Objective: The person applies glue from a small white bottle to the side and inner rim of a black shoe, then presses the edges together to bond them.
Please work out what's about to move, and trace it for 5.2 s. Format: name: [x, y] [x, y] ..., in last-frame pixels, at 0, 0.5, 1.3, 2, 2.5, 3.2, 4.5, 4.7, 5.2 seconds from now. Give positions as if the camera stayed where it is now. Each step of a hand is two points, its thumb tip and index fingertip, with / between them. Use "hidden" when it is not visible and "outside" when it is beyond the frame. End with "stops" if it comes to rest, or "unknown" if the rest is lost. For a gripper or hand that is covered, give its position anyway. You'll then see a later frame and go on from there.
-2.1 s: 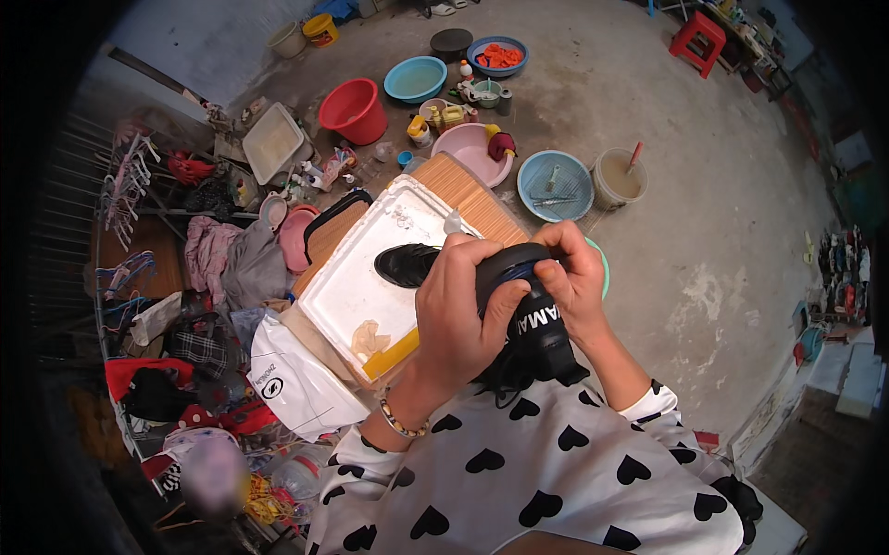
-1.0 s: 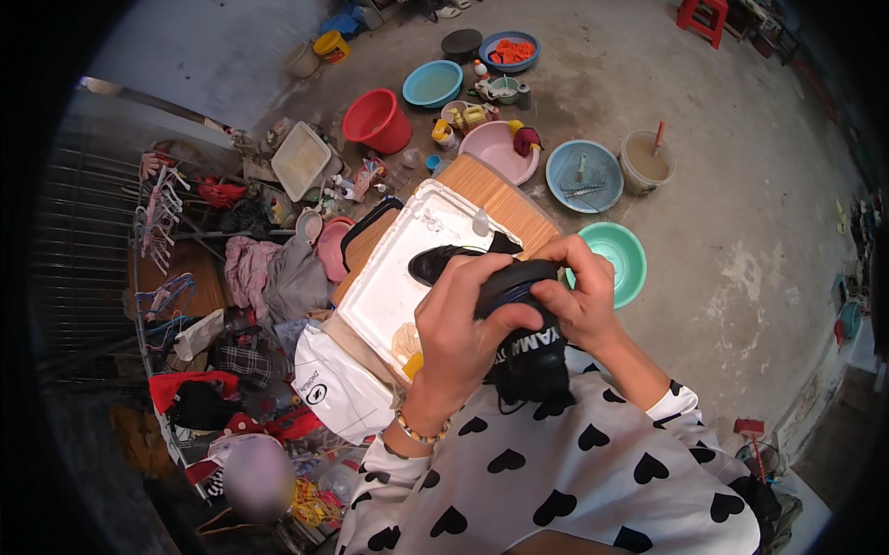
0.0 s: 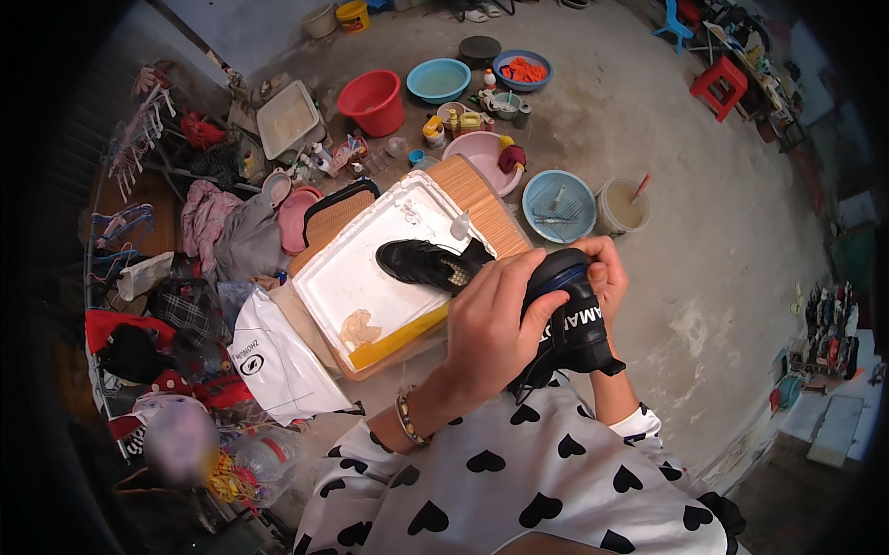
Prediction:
black sneaker with white lettering: [567, 319] [540, 303] [484, 296] [469, 294] [484, 236] [547, 248] [527, 250] [513, 250] [487, 255]
left hand: [558, 292]/[540, 255] [516, 271]/[505, 236] [459, 259]/[445, 226] [430, 247]/[421, 221] [457, 122]/[430, 129] [519, 125]/[506, 118] [516, 124]/[492, 133] [506, 127]/[489, 137] [443, 162]/[455, 149]
right hand: [591, 266]/[574, 256] [553, 251]/[555, 243] [473, 259]/[507, 237] [453, 240]/[493, 225] [479, 125]/[468, 108] [549, 142]/[531, 138] [542, 134]/[527, 141] [533, 129]/[520, 137] [466, 142]/[496, 159]

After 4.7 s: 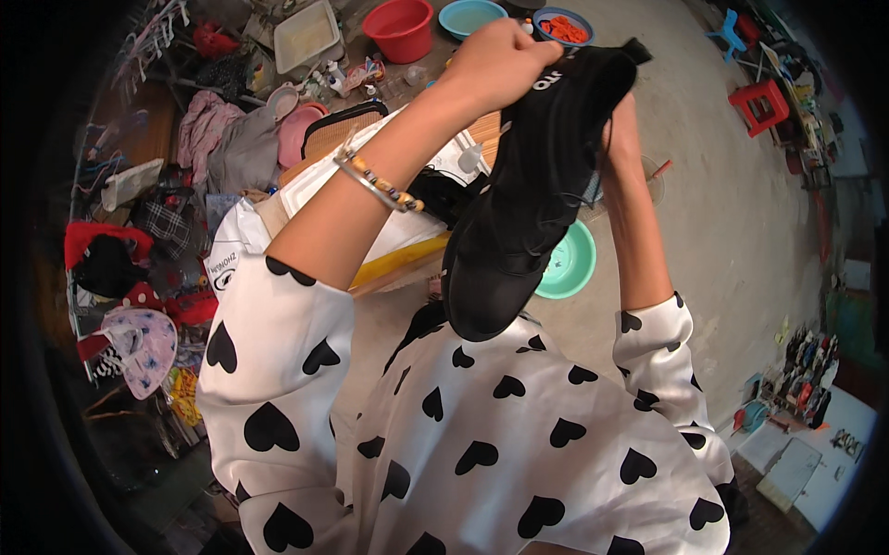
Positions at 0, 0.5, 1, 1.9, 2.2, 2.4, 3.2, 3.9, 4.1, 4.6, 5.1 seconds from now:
black sneaker with white lettering: [535, 187] [504, 186] [482, 193] [547, 181] [574, 199] [569, 196] [537, 221] [515, 248] [515, 245] [456, 247] [467, 254]
left hand: [559, 51]/[534, 60] [476, 73]/[493, 64] [435, 80]/[452, 72] [545, 118]/[542, 90] [581, 136]/[559, 97] [576, 133]/[552, 95] [508, 126]/[514, 99] [467, 160]/[506, 126] [461, 161]/[504, 144] [383, 143]/[402, 137] [373, 145]/[392, 131]
right hand: [585, 65]/[568, 70] [508, 57]/[535, 87] [478, 54]/[524, 83] [558, 112]/[580, 117] [581, 128]/[598, 129] [579, 124]/[591, 126] [537, 116]/[558, 132] [519, 120]/[529, 117] [525, 114]/[524, 119] [525, 312]/[517, 256] [539, 301]/[547, 260]

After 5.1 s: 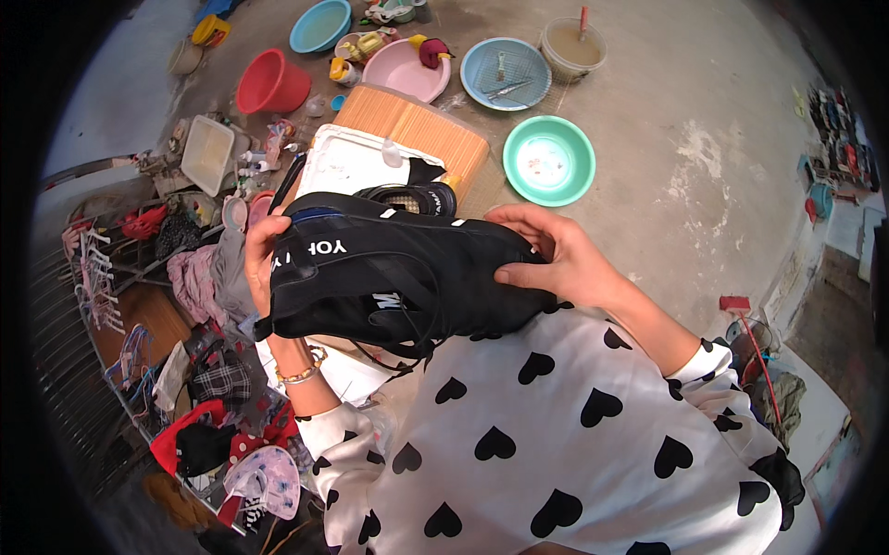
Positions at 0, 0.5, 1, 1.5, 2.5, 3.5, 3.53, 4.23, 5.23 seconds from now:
black sneaker with white lettering: [410, 275] [410, 263] [406, 219] [395, 177] [425, 169] [433, 183] [435, 184] [379, 268] [377, 280]
left hand: [280, 246]/[282, 224] [302, 230]/[291, 200] [297, 206]/[305, 181] [283, 159]/[302, 133] [308, 149]/[331, 117] [305, 181]/[308, 151] [306, 182]/[308, 151] [312, 287]/[314, 270] [336, 293]/[336, 275]
right hand: [501, 273]/[488, 223] [493, 260]/[504, 241] [525, 253]/[522, 192] [491, 223]/[517, 174] [513, 215]/[544, 155] [535, 220]/[562, 157] [535, 220]/[562, 157] [456, 257]/[464, 176] [380, 215]/[394, 174]

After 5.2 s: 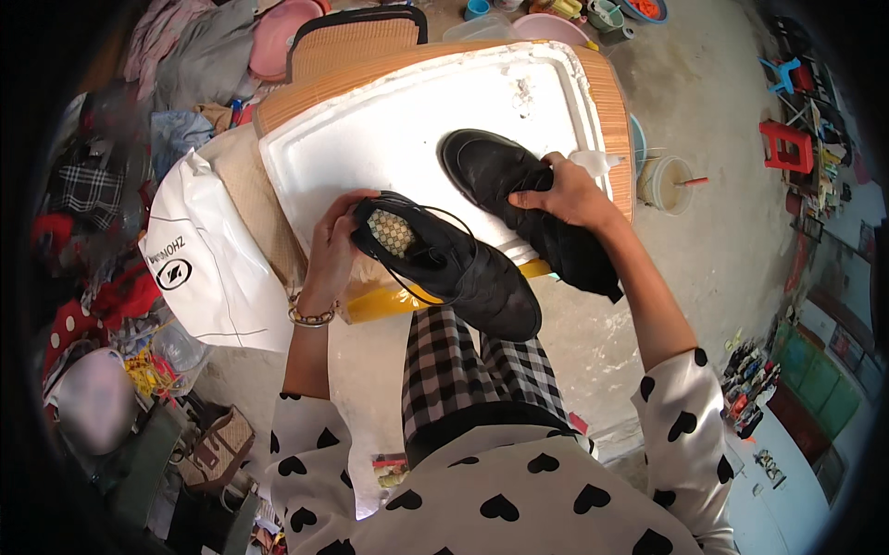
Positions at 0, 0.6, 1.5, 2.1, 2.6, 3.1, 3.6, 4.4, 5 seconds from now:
black sneaker with white lettering: [447, 266] [445, 255] [450, 238] [454, 228] [433, 224] stops
black sneaker with white lettering: [531, 208] [552, 234] [601, 293] [605, 303] [647, 338] [670, 362] [658, 370] [623, 371] [626, 372]
left hand: [354, 215]/[377, 194] [365, 164]/[395, 165] [381, 151]/[411, 143] [374, 140]/[383, 135] [348, 128]/[353, 146] [708, 379]/[711, 312] [705, 337]/[689, 311] [647, 327]/[648, 284] [703, 410]/[657, 306]
right hand: [516, 197]/[551, 166] [574, 255]/[612, 201] [608, 302]/[638, 264] [615, 314]/[641, 276] [691, 346]/[666, 308] [712, 369]/[698, 328] [710, 395]/[701, 340] [702, 438]/[705, 383] [663, 379]/[677, 362]

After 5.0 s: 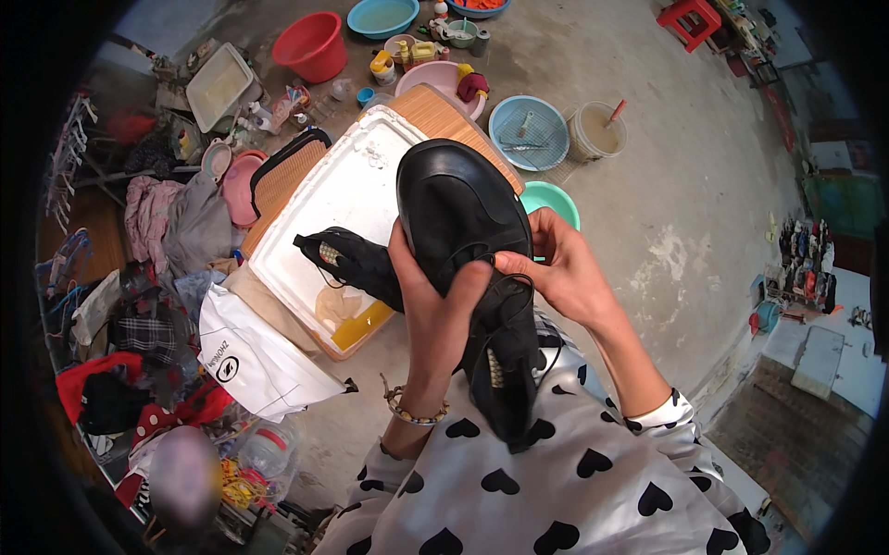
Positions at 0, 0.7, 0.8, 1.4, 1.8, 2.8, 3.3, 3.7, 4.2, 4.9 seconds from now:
black sneaker with white lettering: [479, 277] [497, 282] [500, 281] [502, 287] [503, 291] [436, 285] [391, 284] [408, 258] [451, 232] [481, 231]
small white glue bottle: [436, 165] [436, 165] [436, 165] [436, 165] [436, 165] [436, 165] [438, 167] [462, 158] [515, 185] [541, 183]
left hand: [472, 251]/[416, 216] [496, 244]/[440, 213] [498, 248]/[444, 216] [503, 249]/[457, 215] unknown
right hand: [493, 261]/[523, 245] [532, 246]/[529, 246] [540, 242]/[531, 244] [552, 235]/[539, 239] [561, 235]/[544, 238] [519, 212]/[529, 194] [437, 171]/[448, 157] [467, 165]/[471, 146] [531, 208]/[518, 179] [558, 203]/[541, 175]

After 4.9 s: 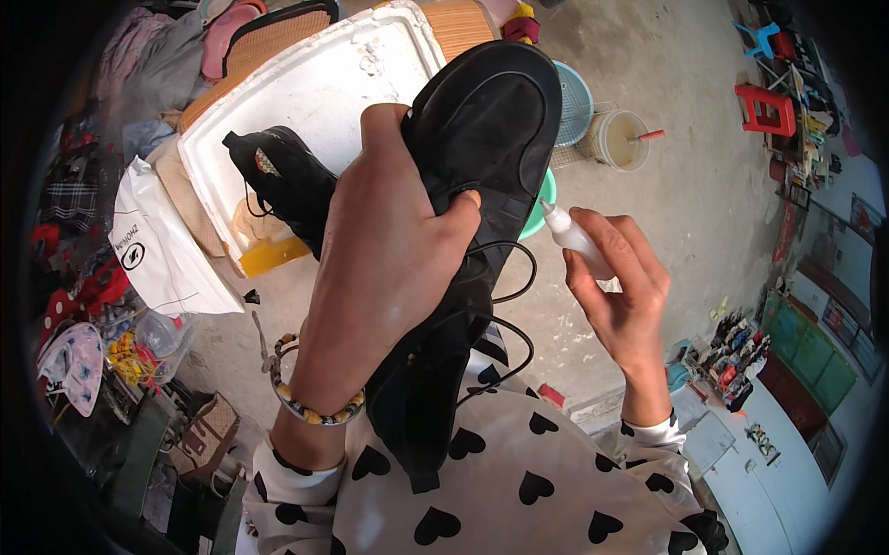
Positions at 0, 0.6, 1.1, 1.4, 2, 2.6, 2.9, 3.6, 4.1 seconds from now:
black sneaker with white lettering: [461, 250] [474, 257] [479, 259] [480, 264] [481, 267] [482, 267] [483, 268] [484, 274] [449, 272]
small white glue bottle: [579, 241] [592, 256] [587, 256] [581, 262] [567, 270] [565, 277] [562, 288] [551, 313] [584, 251]
left hand: [460, 195]/[417, 136] [476, 200]/[435, 145] [481, 203]/[442, 148] [484, 208]/[445, 153] [486, 209]/[445, 156] [489, 207]/[441, 148] [487, 206]/[446, 150] [491, 214]/[446, 158] [466, 213]/[417, 164]
right hand: [573, 253]/[578, 215] [596, 263]/[597, 225] [602, 268]/[603, 225] [606, 272]/[604, 228] [609, 278]/[605, 232] [609, 277]/[606, 234] [605, 286]/[602, 242] [602, 300]/[597, 257] [588, 243]/[606, 204]

